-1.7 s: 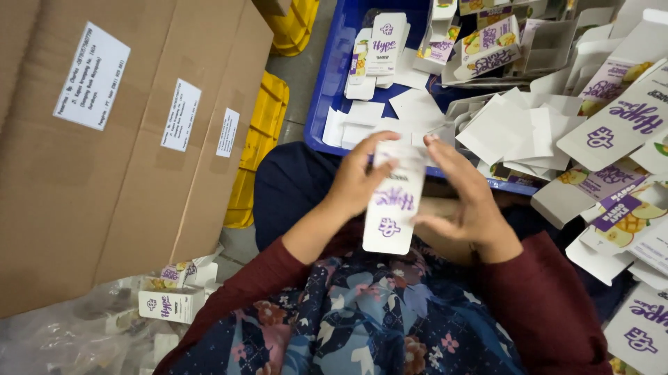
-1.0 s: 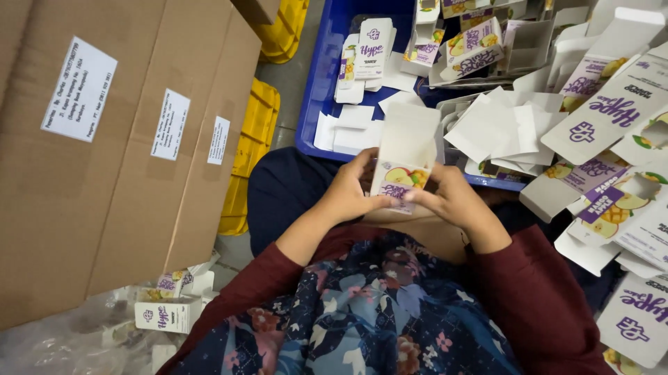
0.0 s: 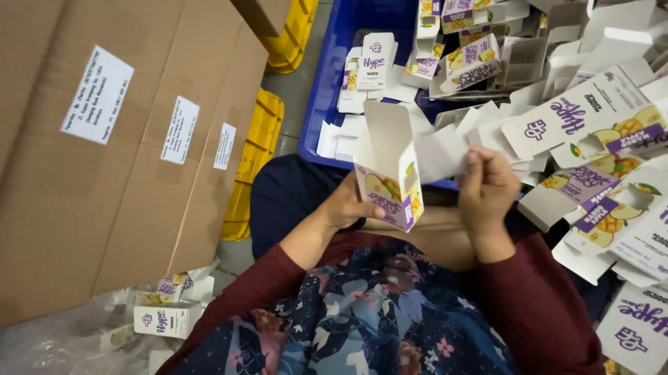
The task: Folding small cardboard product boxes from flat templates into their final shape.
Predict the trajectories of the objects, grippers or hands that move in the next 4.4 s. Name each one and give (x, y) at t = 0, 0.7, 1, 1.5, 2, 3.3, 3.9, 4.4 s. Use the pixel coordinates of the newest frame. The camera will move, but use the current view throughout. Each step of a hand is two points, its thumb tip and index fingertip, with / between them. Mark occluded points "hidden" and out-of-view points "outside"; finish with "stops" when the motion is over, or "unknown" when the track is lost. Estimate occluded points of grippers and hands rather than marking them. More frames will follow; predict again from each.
Hype mango apple carton: (389, 177) (382, 174) (373, 171) (378, 179) (360, 147) (389, 179) (382, 178) (392, 183)
white cardboard insert: (440, 154) (418, 169) (415, 155) (408, 163) (483, 139) hidden hidden hidden
left hand: (386, 218)/(390, 178) (379, 214)/(388, 180) (375, 213)/(383, 174) (393, 215)/(393, 167) (357, 170)/(346, 138) (367, 208)/(353, 127) (366, 190)/(360, 148) (376, 198)/(371, 156)
right hand: (469, 153)/(462, 154) (405, 177)/(407, 180) (395, 181)/(398, 176) (392, 184)/(406, 189) (472, 144)/(475, 131) (416, 197)/(419, 166) (427, 204)/(424, 169) (426, 188)/(440, 168)

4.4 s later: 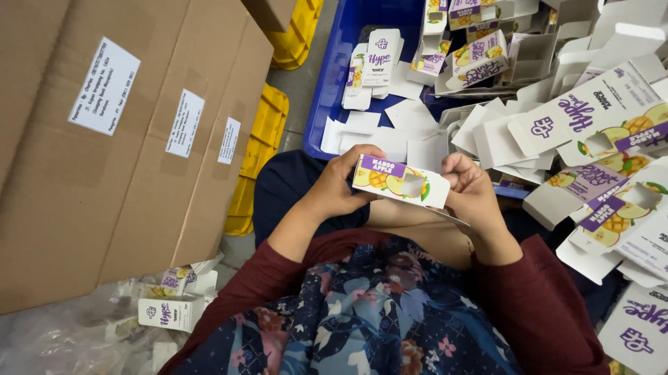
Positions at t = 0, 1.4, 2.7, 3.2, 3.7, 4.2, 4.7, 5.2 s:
Hype mango apple carton: (587, 118) (587, 118) (587, 118) (587, 118) (587, 118) (597, 123) (473, 140) (380, 188)
left hand: (386, 197)/(383, 155) (398, 208)/(393, 167) (376, 187)/(370, 149) (376, 188)/(370, 151) (373, 186)/(367, 151) (373, 184)/(365, 150) (373, 169)/(387, 135) (377, 181)/(404, 166)
right hand: (435, 189)/(450, 169) (422, 195)/(453, 190) unknown

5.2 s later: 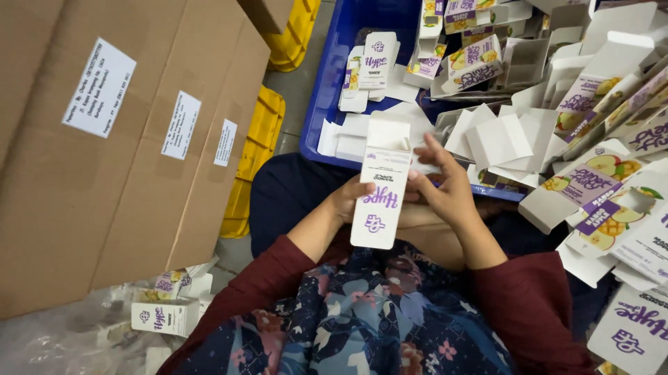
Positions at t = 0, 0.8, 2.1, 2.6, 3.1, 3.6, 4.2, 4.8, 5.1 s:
Hype mango apple carton: (382, 187) (402, 189) (404, 189) (398, 193) (414, 180) (391, 180) (394, 182) (396, 181) (388, 179)
left hand: (378, 180)/(405, 166) (389, 175)/(381, 164) (403, 194)/(395, 146) (399, 205)/(397, 167) (418, 214)/(401, 143) (396, 201)/(390, 156) (396, 201)/(396, 146) (404, 204)/(395, 141) (399, 199)/(379, 131)
right hand: (412, 173)/(429, 133) (406, 185)/(416, 170) (407, 185)/(420, 151) (437, 174)/(448, 131) (425, 173)/(425, 147) (406, 183)/(398, 150) (409, 182)/(400, 151) (403, 190)/(403, 150) (394, 191)/(397, 161)

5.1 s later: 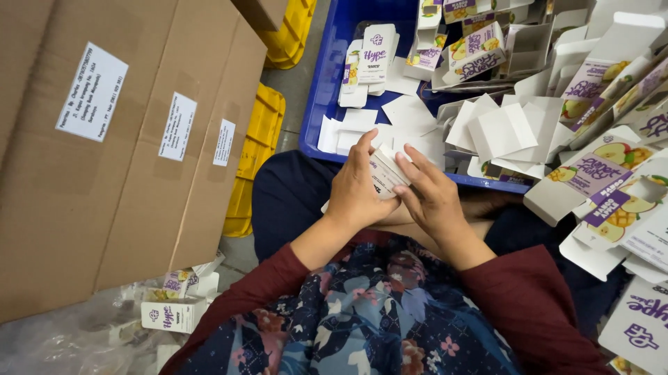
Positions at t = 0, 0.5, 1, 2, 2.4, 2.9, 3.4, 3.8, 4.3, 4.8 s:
Hype mango apple carton: (385, 174) (390, 175) (390, 178) (384, 163) (384, 168) (377, 166) (398, 168) (384, 163) (386, 165) (391, 171)
white cardboard insert: (503, 130) (503, 130) (503, 130) (503, 130) (505, 126) (506, 133) (469, 136) (427, 156) (428, 165) (434, 169)
left hand: (398, 194)/(376, 125) (400, 199)/(383, 129) (392, 202)/(392, 143) (371, 192)/(383, 163) (367, 200)/(382, 173) (357, 198)/(384, 169) (378, 205)/(403, 171) (374, 201)/(398, 163) (375, 206)/(396, 172) (379, 212)/(397, 175)
right hand: (393, 186)/(395, 155) (398, 190)/(392, 156) (379, 222)/(389, 147) (444, 154)/(455, 133) (469, 156)/(507, 108) (489, 161)/(513, 126) (488, 139)/(481, 152) (438, 159)/(425, 139) (428, 162)/(432, 155) (425, 161)/(426, 159)

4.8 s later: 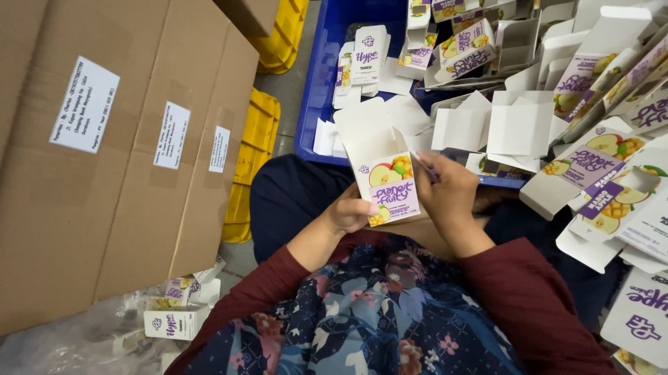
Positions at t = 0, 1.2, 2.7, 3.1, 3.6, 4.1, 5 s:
Hype mango apple carton: (383, 172) (368, 152) (387, 175) (393, 185) (390, 186) (385, 184) (383, 187)
white cardboard insert: (425, 169) (458, 135) (431, 171) (430, 177) hidden hidden hidden
left hand: (373, 213)/(390, 176) (362, 187)/(358, 153) (372, 182)/(365, 149) (377, 187)/(379, 156) (378, 180)/(381, 156) (372, 202)/(379, 155) (371, 189)/(380, 156)
right hand: (417, 161)/(417, 159) (480, 132)/(468, 135) (433, 177)/(433, 157) (429, 182)/(424, 167) (421, 188)/(414, 183) (402, 193)/(401, 189) (403, 191)/(399, 193)

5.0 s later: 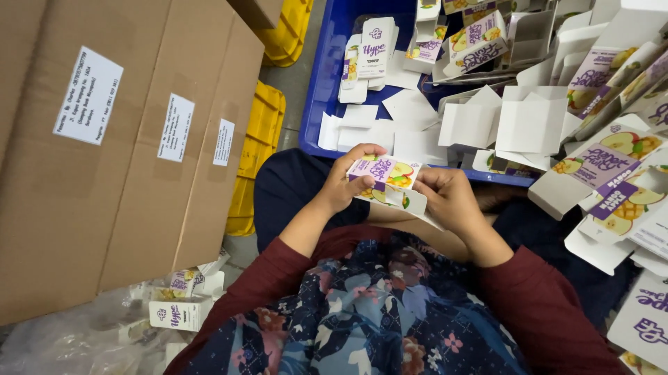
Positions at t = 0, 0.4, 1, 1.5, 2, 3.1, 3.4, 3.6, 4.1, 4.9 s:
Hype mango apple carton: (388, 181) (389, 183) (443, 132) hidden hidden hidden hidden hidden hidden hidden
Hype mango apple carton: hidden hidden hidden hidden hidden (456, 115) (432, 187) (418, 185) (410, 152) (405, 152)
left hand: (377, 184)/(386, 150) (373, 180)/(386, 152) (356, 173)/(353, 118) (356, 153)/(347, 146) (357, 152)/(345, 153) (352, 155)/(343, 153) (345, 151)/(354, 131) (401, 206)/(405, 176) (380, 171)/(388, 167) (391, 179)/(379, 137)
right hand: (409, 186)/(404, 188) (402, 190)/(398, 189) (488, 177)/(499, 174) unknown

